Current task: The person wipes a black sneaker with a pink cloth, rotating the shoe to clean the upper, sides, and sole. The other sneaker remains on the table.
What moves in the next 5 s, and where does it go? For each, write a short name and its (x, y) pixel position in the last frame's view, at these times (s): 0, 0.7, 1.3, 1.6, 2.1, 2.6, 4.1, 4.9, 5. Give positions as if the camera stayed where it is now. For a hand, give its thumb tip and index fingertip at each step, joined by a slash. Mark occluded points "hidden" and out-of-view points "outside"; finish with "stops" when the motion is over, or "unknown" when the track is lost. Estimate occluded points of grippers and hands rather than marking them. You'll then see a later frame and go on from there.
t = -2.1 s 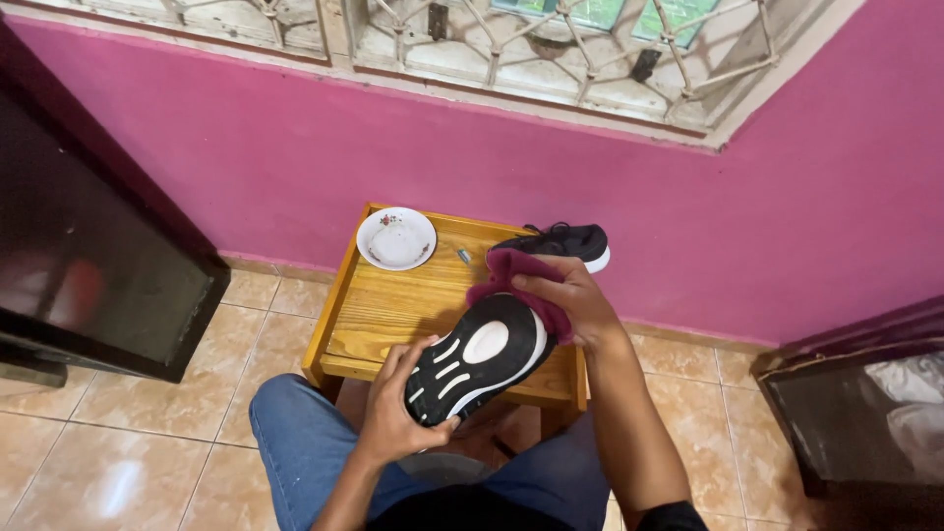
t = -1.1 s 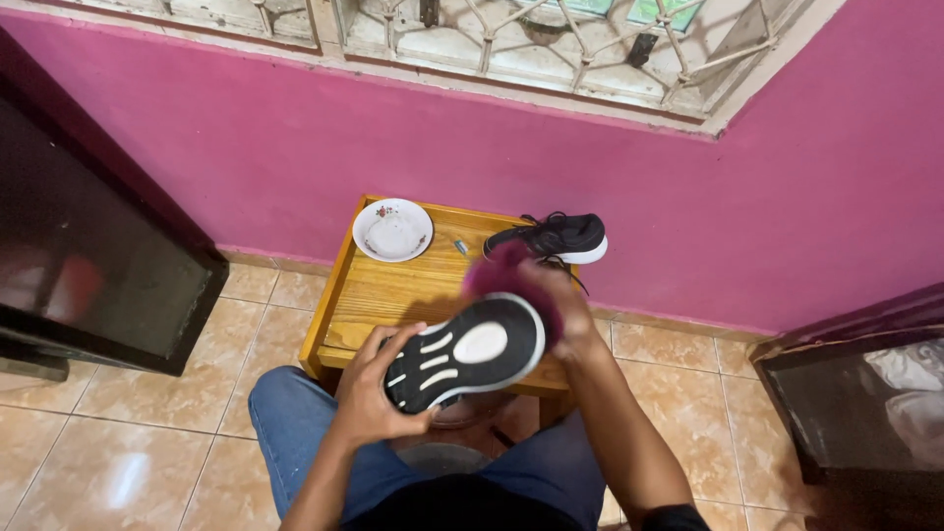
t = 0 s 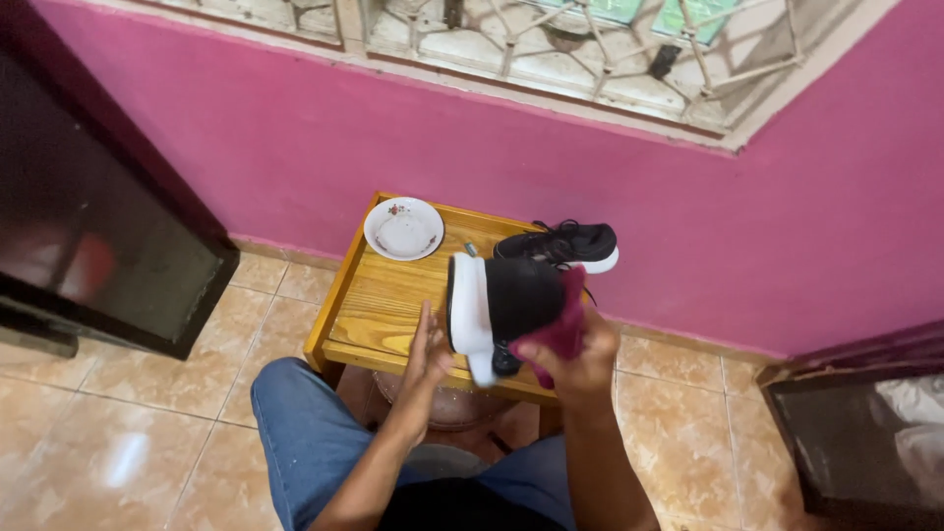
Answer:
black sneaker with white sole, unlaced: (499, 310) (445, 305) (410, 277) (448, 273) (464, 295) (434, 290) (412, 316) (421, 325) (431, 329)
pink cloth: (558, 327) (630, 330) (454, 384) (450, 345) (459, 386) (523, 353) (506, 398) (522, 359) (504, 353)
left hand: (448, 355)/(423, 302) (421, 319)/(414, 273) (382, 281)/(385, 251) (419, 271)/(403, 246) (402, 267)/(424, 258) (406, 288)/(397, 268) (291, 282)/(330, 255) (297, 308)/(318, 300) (347, 314)/(345, 302)
right hand: (516, 346)/(543, 317) (612, 356)/(624, 348) (469, 413)/(475, 375) (463, 375)/(462, 336) (464, 406)/(476, 390) (537, 364)/(530, 336) (495, 416)/(499, 396) (520, 379)/(525, 347) (485, 378)/(497, 344)

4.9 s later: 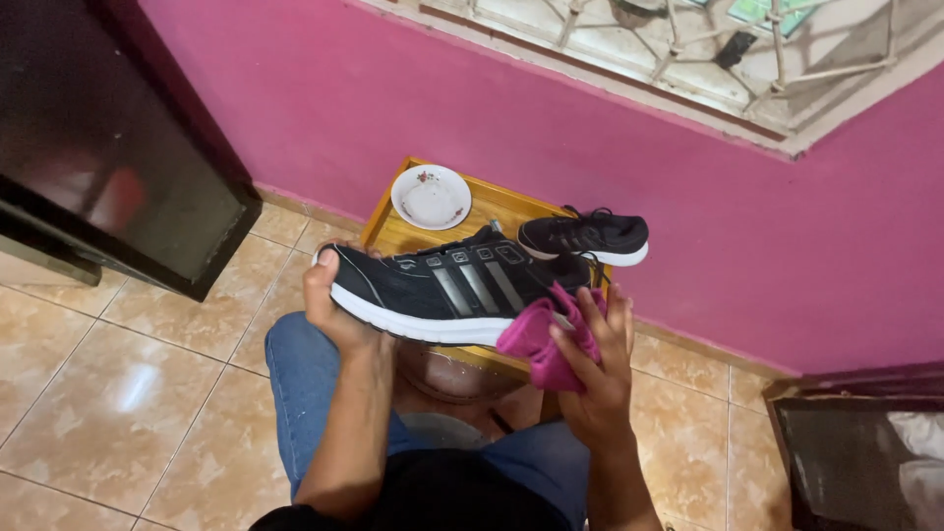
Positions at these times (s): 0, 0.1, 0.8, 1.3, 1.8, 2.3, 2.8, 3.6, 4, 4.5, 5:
black sneaker with white sole, unlaced: (450, 292) (461, 297) (454, 263) (457, 265) (450, 261) (452, 272) (456, 276) (449, 276) (459, 281) (470, 290) (469, 289)
pink cloth: (549, 339) (530, 331) (545, 297) (547, 293) (605, 318) (589, 303) (587, 303) (603, 287) (590, 309) (606, 323) (544, 311)
left hand: (328, 259)/(349, 254) (379, 271)/(377, 259) (345, 249)/(347, 250) (351, 256)/(353, 257) (322, 258)/(329, 262) (335, 261)/(338, 267) (332, 261)/(341, 266) (321, 270)/(329, 269) (334, 276)/(338, 272) (336, 284)/(348, 276) (382, 283)/(373, 283)
right hand: (543, 359)/(554, 327) (507, 354)/(525, 320) (561, 321)/(547, 293) (575, 316)/(558, 294) (617, 315)/(613, 311) (584, 324)/(596, 291) (580, 297)/(588, 279) (594, 287)/(596, 263) (584, 327)/(593, 283) (599, 336)/(619, 315) (532, 333)/(533, 299)

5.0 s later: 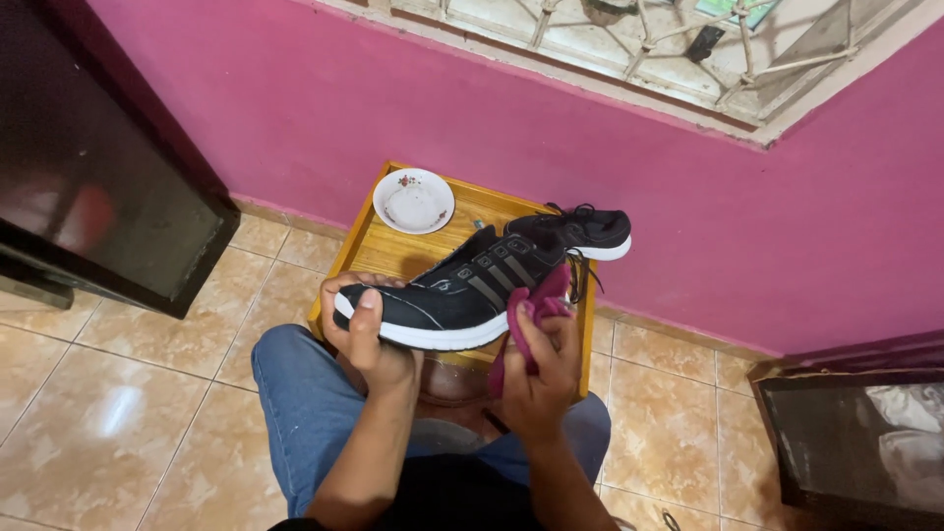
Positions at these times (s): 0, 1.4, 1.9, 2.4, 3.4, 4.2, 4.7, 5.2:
black sneaker with white sole, unlaced: (457, 295) (462, 300) (455, 303) (453, 297) (490, 300) (431, 317) (485, 300) (484, 306)
pink cloth: (534, 313) (492, 318) (491, 322) (487, 325) (442, 325) (469, 321) (434, 302) (462, 309)
left hand: (370, 294)/(360, 294) (388, 279)/(421, 291) (377, 278)/(431, 302) (396, 282)/(436, 289) (388, 284)/(427, 313) (328, 275)/(381, 319) (399, 318)/(417, 331) (405, 331)/(430, 341)
right hand: (522, 335)/(522, 301) (462, 364)/(460, 334) (464, 361)/(465, 336) (473, 353)/(478, 330) (446, 372)/(440, 351) (463, 377)/(460, 347) (453, 370)/(435, 321) (465, 379)/(444, 331)

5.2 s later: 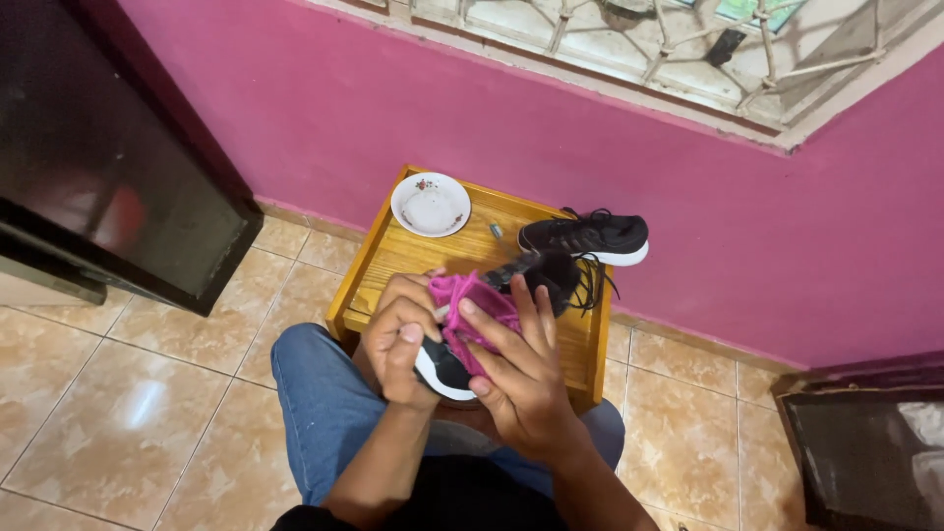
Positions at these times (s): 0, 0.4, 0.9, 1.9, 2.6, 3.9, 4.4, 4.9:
black sneaker with white sole, unlaced: (494, 307) (440, 304) (446, 307) (457, 305) (465, 312) (449, 307) stops
pink cloth: (472, 310) (585, 335) (524, 314) (539, 349) (495, 345) (511, 343) (511, 354) (525, 346)
left hand: (416, 330)/(441, 341) (310, 303)/(339, 313) (324, 306)/(357, 335) (329, 292)/(369, 318) (329, 298)/(371, 326) (284, 309)/(336, 333) stops
right hand: (475, 379)/(455, 331) (633, 353)/(625, 322) (496, 333)/(495, 312) (498, 350)/(474, 332) (489, 340)/(480, 318) (512, 323)/(510, 300) (512, 329)/(506, 313) (539, 309)/(531, 293)

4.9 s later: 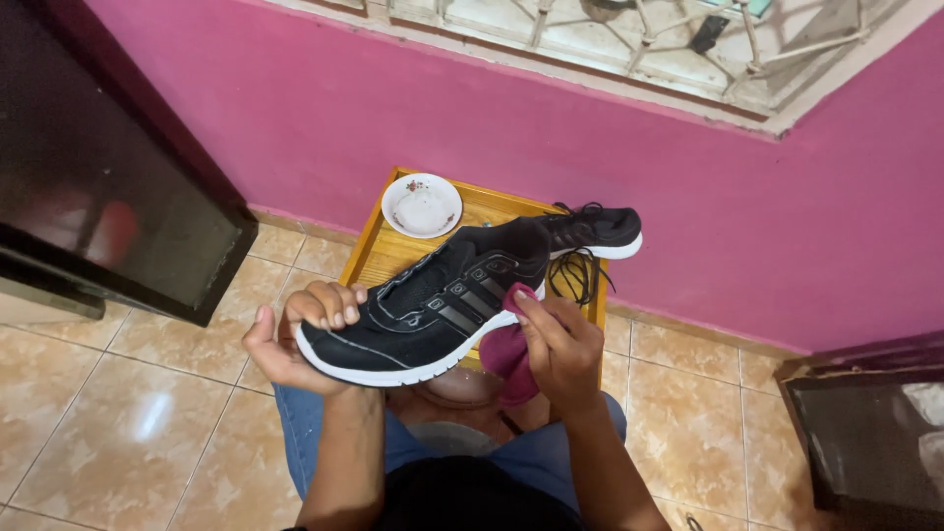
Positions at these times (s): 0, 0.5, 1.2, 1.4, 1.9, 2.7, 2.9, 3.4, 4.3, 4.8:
black sneaker with white sole, unlaced: (431, 307) (435, 312) (448, 313) (438, 312) (442, 314) (449, 309) (454, 310) (443, 318) (452, 353) (490, 299)
pink cloth: (510, 348) (519, 349) (509, 337) (519, 357) (512, 371) (530, 361) (549, 349) (618, 323) (562, 307) (600, 334)
left hand: (264, 317)/(318, 339) (273, 314)/(325, 339) (286, 310)/(336, 335) (274, 312)/(325, 335) (278, 309)/(330, 336) (277, 306)/(330, 335) (284, 311)/(339, 337) (276, 302)/(321, 330) (239, 293)/(345, 331) (418, 251)/(402, 223)
right hand: (524, 310)/(515, 294) (548, 300)/(546, 284) (508, 321)/(509, 306) (544, 307)/(546, 291) (546, 323)/(548, 307) (567, 322)/(565, 312) (575, 315)/(574, 303) (658, 291)/(658, 280) (597, 380)/(583, 295) (565, 393)/(604, 329)

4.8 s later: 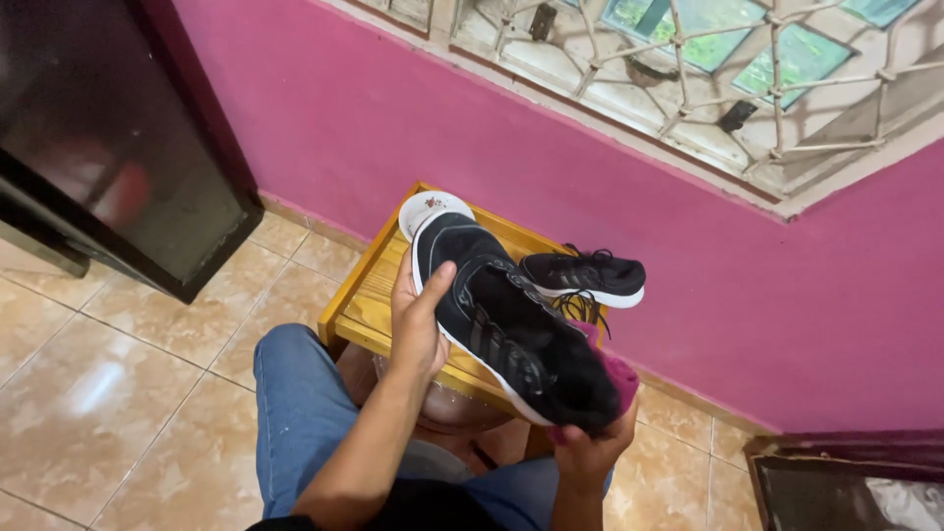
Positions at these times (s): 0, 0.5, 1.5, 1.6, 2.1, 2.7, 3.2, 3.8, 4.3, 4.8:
black sneaker with white sole, unlaced: (509, 324) (494, 357) (492, 401) (491, 402) (475, 358) (350, 327) (326, 330) (344, 337) (354, 340) (349, 345)
pink cloth: (608, 376) (610, 369) (502, 308) (494, 308) (542, 322) (560, 381) (652, 369) (555, 363) (573, 364) (573, 364)
left hand: (450, 265)/(436, 236) (453, 278)/(457, 250) (493, 351)/(496, 311) (489, 346)/(487, 310) (448, 286)/(441, 263) (283, 273)/(278, 270) (266, 288)/(258, 273) (286, 294)/(280, 282) (302, 295)/(294, 284) (291, 300)/(280, 294)
right hand: (568, 429)/(610, 372) (674, 362)/(670, 348) (502, 320)/(504, 298) (499, 321)/(499, 300) (559, 347)/(553, 319) (578, 352)/(569, 351) (689, 342)/(686, 338) (581, 365)/(589, 363) (600, 360)/(630, 365) (542, 336)/(546, 312)

